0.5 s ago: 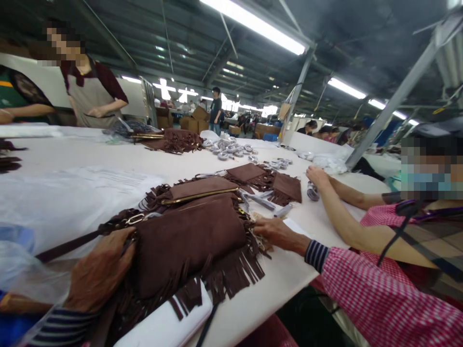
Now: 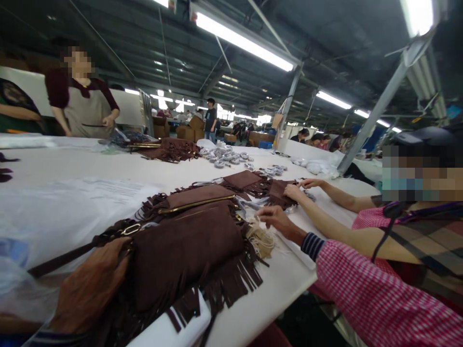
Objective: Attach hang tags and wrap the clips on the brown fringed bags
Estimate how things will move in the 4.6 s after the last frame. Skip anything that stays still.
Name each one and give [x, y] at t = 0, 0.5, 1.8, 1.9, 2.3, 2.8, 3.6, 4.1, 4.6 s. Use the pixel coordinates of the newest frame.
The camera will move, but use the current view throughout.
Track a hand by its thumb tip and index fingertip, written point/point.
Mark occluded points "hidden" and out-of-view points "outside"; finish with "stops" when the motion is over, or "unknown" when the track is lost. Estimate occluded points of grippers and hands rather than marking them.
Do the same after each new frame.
brown fringed bag: hidden hidden [186, 252] [183, 253] [181, 255] [177, 257] [174, 261] [171, 263] [170, 262]
kraft hang tag with string: hidden [245, 230] [173, 262] [173, 263] [175, 264] [170, 261] [168, 260] [170, 260] [164, 260]
right hand: [257, 221]/[256, 222] [239, 188]/[242, 188] [141, 237]/[141, 242] [139, 237]/[143, 243] [138, 241]/[145, 243] [143, 241]/[142, 242] [141, 237]/[140, 240] [134, 241]/[139, 244] [128, 246]/[127, 251]

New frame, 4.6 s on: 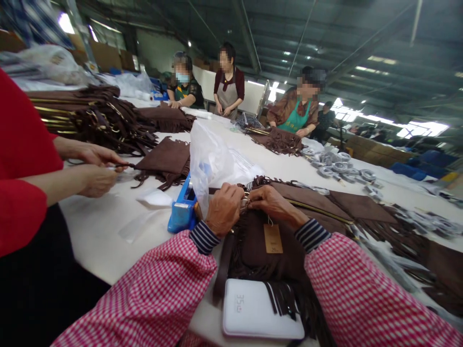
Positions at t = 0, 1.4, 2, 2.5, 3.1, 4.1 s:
kraft hang tag with string: [273, 238] [260, 233] [251, 225] [250, 224] [249, 223] [244, 205]
left hand: [239, 202]/[243, 200] [242, 190]/[242, 193] [250, 203]/[250, 202] [246, 196]/[243, 200] [238, 190]/[240, 192] [245, 200]/[248, 199]
right hand: [250, 207]/[248, 210] [247, 204]/[243, 206] [249, 197]/[245, 200] [253, 196]/[252, 201] [261, 225]/[245, 221] [248, 202]/[243, 206]

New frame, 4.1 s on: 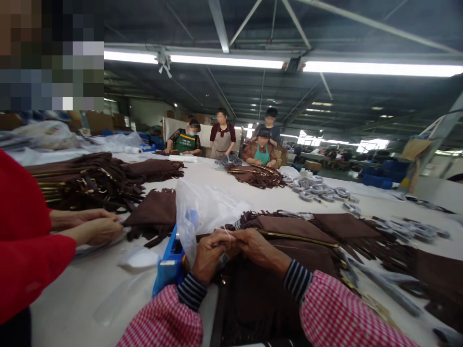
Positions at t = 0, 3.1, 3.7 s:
brown fringed bag: [268, 280] [136, 131] hidden
left hand: [231, 243]/[234, 241] [241, 256]/[240, 267] [239, 253]/[236, 261]
right hand: [234, 243]/[231, 250] [184, 121]/[190, 122] [298, 243]/[300, 251]

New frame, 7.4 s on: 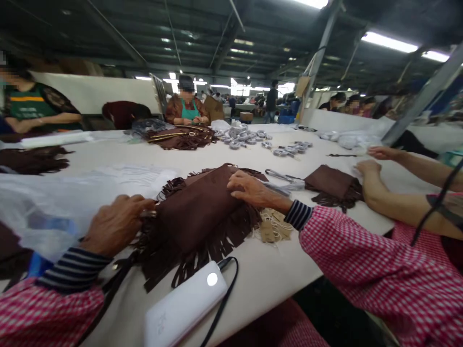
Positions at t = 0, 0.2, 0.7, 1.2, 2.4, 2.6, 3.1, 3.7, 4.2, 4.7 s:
left hand: [140, 214]/[155, 210] [160, 198]/[165, 202] [162, 197]/[168, 183] [154, 217]/[151, 209] [161, 217]/[164, 211] [161, 215]/[162, 209] [158, 214]/[159, 210] [154, 210]/[155, 213] stops
right hand: [234, 193]/[229, 190] [263, 190]/[261, 193] [281, 222]/[278, 225] [282, 242]/[283, 248] [159, 203]/[161, 205] [160, 202]/[161, 204] [160, 205]/[159, 208] [162, 210]/[163, 213] [164, 210]/[163, 214] [163, 213]/[160, 217]

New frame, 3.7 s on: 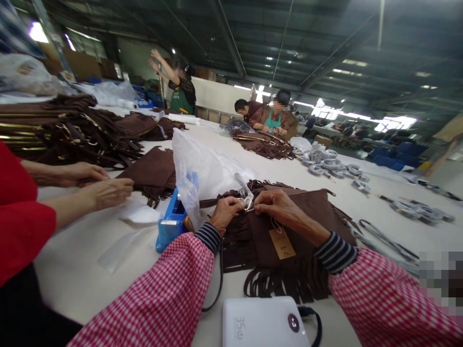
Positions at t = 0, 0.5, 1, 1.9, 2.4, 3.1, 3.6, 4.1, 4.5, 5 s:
kraft hang tag with string: [281, 243] [281, 245] [281, 246] [281, 246] [281, 246] [280, 246] [280, 247] [266, 243] [260, 235] [259, 231]
left hand: [247, 203]/[243, 205] [246, 203]/[243, 205] [245, 205]/[242, 207] [241, 216]/[243, 214] [240, 215]/[243, 215] [242, 215]/[244, 216] [238, 209]/[239, 213] [240, 199]/[238, 200] [247, 211]/[247, 204] [246, 204]/[245, 205]
right hand: [257, 208]/[256, 211] [257, 209]/[254, 211] [253, 210]/[250, 212] [256, 212]/[252, 213] [254, 213]/[250, 214] [254, 213]/[249, 214] [254, 212]/[251, 211] [246, 210]/[242, 209] [243, 201]/[244, 209] [250, 200]/[249, 206]

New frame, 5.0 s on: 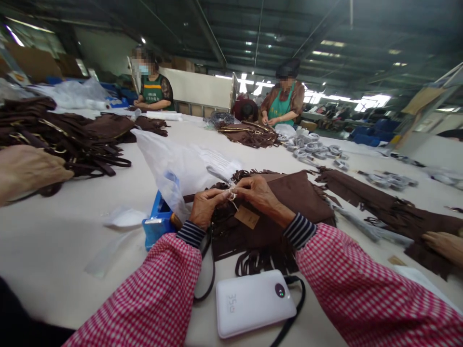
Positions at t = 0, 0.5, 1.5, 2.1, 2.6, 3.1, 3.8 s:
kraft hang tag with string: [247, 217] [242, 206] [227, 196] [231, 198] [222, 193] [245, 239] [245, 238]
left hand: [229, 193]/[230, 195] [217, 189]/[221, 189] [226, 197]/[230, 190] [231, 199]/[224, 193] [223, 192]/[217, 187] [243, 243]/[244, 232] [263, 200]/[262, 194]
right hand: [234, 189]/[234, 195] [248, 216]/[245, 211] [237, 194]/[233, 195] [234, 193]/[234, 196] [247, 202]/[240, 200] [316, 198]/[318, 193] [312, 198]/[317, 178]

